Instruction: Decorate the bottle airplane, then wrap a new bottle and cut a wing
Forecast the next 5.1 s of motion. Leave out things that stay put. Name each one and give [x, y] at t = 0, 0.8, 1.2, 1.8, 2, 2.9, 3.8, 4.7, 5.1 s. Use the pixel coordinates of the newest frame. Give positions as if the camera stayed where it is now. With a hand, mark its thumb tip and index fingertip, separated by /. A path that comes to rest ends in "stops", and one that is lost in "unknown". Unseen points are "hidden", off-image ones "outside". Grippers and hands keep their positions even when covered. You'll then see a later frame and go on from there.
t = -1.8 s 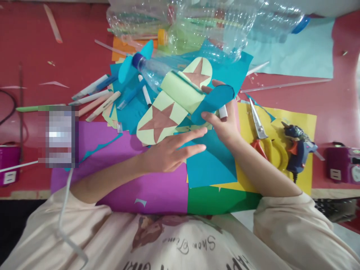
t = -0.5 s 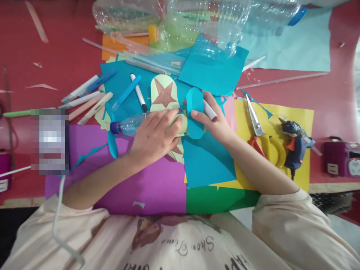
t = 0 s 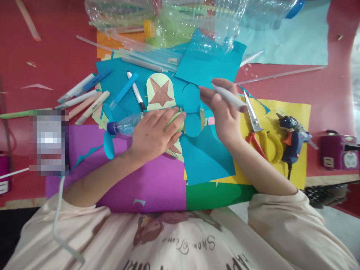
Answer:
white marker with brown tip: [228, 97] [224, 136] [220, 136] [214, 138] [216, 137] [230, 134] [235, 130] [226, 130] [233, 127]
left hand: [180, 133]/[185, 115] [180, 137]/[193, 122] [177, 134]/[196, 122] [181, 137]/[198, 125] [180, 136]/[198, 125] [177, 134]/[199, 128] [177, 134]/[192, 123] [179, 134]/[189, 121] [177, 134]/[189, 124]
right hand: [215, 101]/[212, 87] [206, 135]/[204, 128] [202, 133]/[201, 127] [196, 135]/[195, 129] [198, 134]/[197, 129] [209, 127]/[209, 127] [216, 126]/[215, 121] [212, 126]/[212, 122] [221, 125]/[214, 119]

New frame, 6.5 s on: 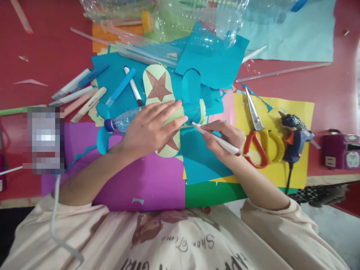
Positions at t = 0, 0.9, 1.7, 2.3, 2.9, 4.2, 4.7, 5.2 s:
white marker with brown tip: [216, 139] hidden [224, 133] [222, 138] [217, 141] [222, 135] [224, 141] [226, 143]
left hand: [176, 129]/[187, 118] [177, 131]/[186, 121] [180, 137]/[190, 133] [178, 135]/[186, 127] [177, 133]/[187, 123] [179, 134]/[186, 125] [178, 132]/[186, 123] [176, 130]/[185, 121]

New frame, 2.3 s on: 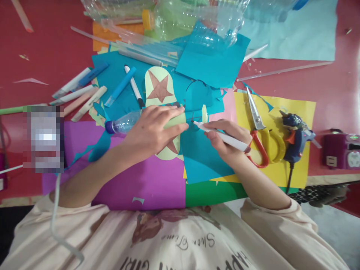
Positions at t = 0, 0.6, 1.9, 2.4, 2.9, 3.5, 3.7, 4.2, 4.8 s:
white marker with brown tip: [222, 137] [218, 140] [223, 134] [225, 140] [226, 142] [214, 137] [212, 136] [217, 137] [224, 142]
right hand: [206, 133]/[200, 131] [202, 136]/[197, 136] [208, 129]/[204, 128] [209, 133]/[206, 135] [211, 133]/[209, 139] [200, 138]/[198, 130] [198, 137]/[194, 128] [201, 136]/[198, 131] [207, 135]/[207, 139]

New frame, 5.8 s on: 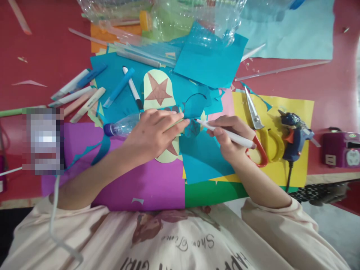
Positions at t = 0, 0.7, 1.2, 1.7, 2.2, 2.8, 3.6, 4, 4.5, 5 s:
right hand: [212, 130]/[207, 127] [209, 130]/[204, 130] [209, 131]/[205, 130] [210, 131]/[205, 131] [213, 129]/[208, 125] [204, 133]/[201, 130] [207, 132]/[202, 132] stops

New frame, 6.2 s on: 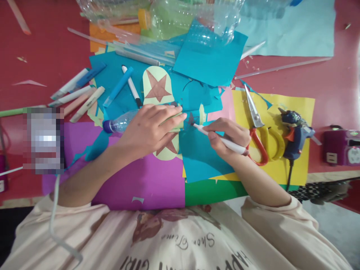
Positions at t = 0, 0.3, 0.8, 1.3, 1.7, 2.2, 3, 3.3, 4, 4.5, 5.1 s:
white marker with brown tip: [221, 140] [221, 140] [224, 138] [220, 141] [220, 134] [215, 136] stops
right hand: [208, 132]/[201, 135] [208, 133]/[202, 136] [210, 131]/[204, 134] [206, 134]/[201, 136] [207, 132]/[203, 128] [201, 134]/[198, 132] [201, 133]/[197, 133] [199, 135]/[195, 135] [202, 133]/[198, 132] [200, 134]/[196, 133] [200, 135]/[196, 134]

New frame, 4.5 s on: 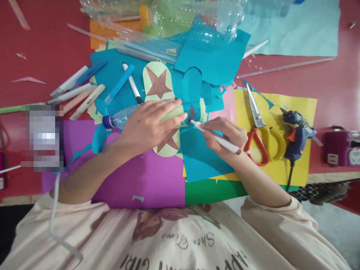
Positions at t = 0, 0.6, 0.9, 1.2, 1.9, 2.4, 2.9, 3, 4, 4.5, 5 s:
white marker with brown tip: [215, 137] [215, 137] [215, 139] [217, 134] [216, 137] [217, 137] [226, 137] [228, 135] [224, 138] stops
left hand: [175, 127]/[187, 117] [175, 126]/[187, 116] [175, 126]/[186, 116] [176, 127]/[186, 116] [175, 126]/[187, 117] [176, 126]/[186, 116] [177, 130]/[186, 119] [177, 132]/[185, 121] [179, 139]/[191, 125] stops
right hand: [201, 133]/[197, 133] [201, 135]/[197, 133] [201, 135]/[197, 133] [203, 132]/[200, 130] [202, 134]/[199, 134] [203, 134]/[199, 133] [213, 135]/[205, 129] [218, 134]/[209, 123] [204, 129]/[204, 130] stops

